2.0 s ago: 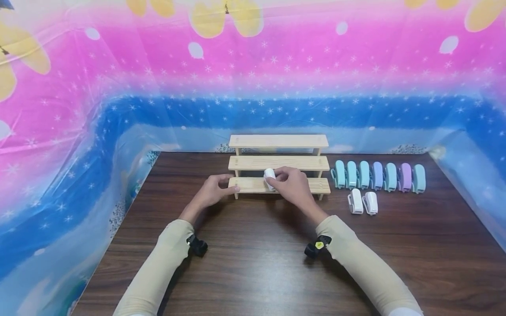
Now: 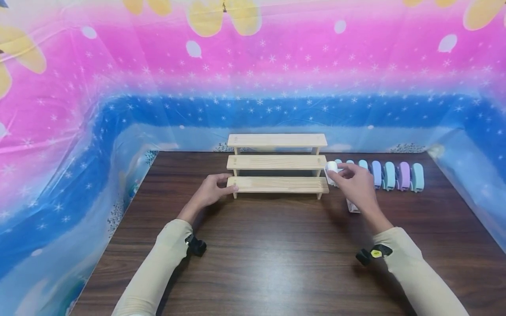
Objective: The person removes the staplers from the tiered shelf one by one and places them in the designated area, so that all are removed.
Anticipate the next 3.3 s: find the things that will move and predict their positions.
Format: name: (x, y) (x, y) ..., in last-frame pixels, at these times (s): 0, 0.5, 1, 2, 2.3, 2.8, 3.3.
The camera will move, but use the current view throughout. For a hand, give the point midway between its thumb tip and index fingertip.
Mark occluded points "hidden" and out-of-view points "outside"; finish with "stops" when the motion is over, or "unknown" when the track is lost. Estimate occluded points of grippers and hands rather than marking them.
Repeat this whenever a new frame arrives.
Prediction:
small white stapler: (332, 173) (349, 176) (366, 181) (387, 196) (387, 198) (386, 201) (384, 202)
right hand: (324, 168) (340, 171) (357, 176) (381, 189) (380, 192) (378, 194) (375, 195)

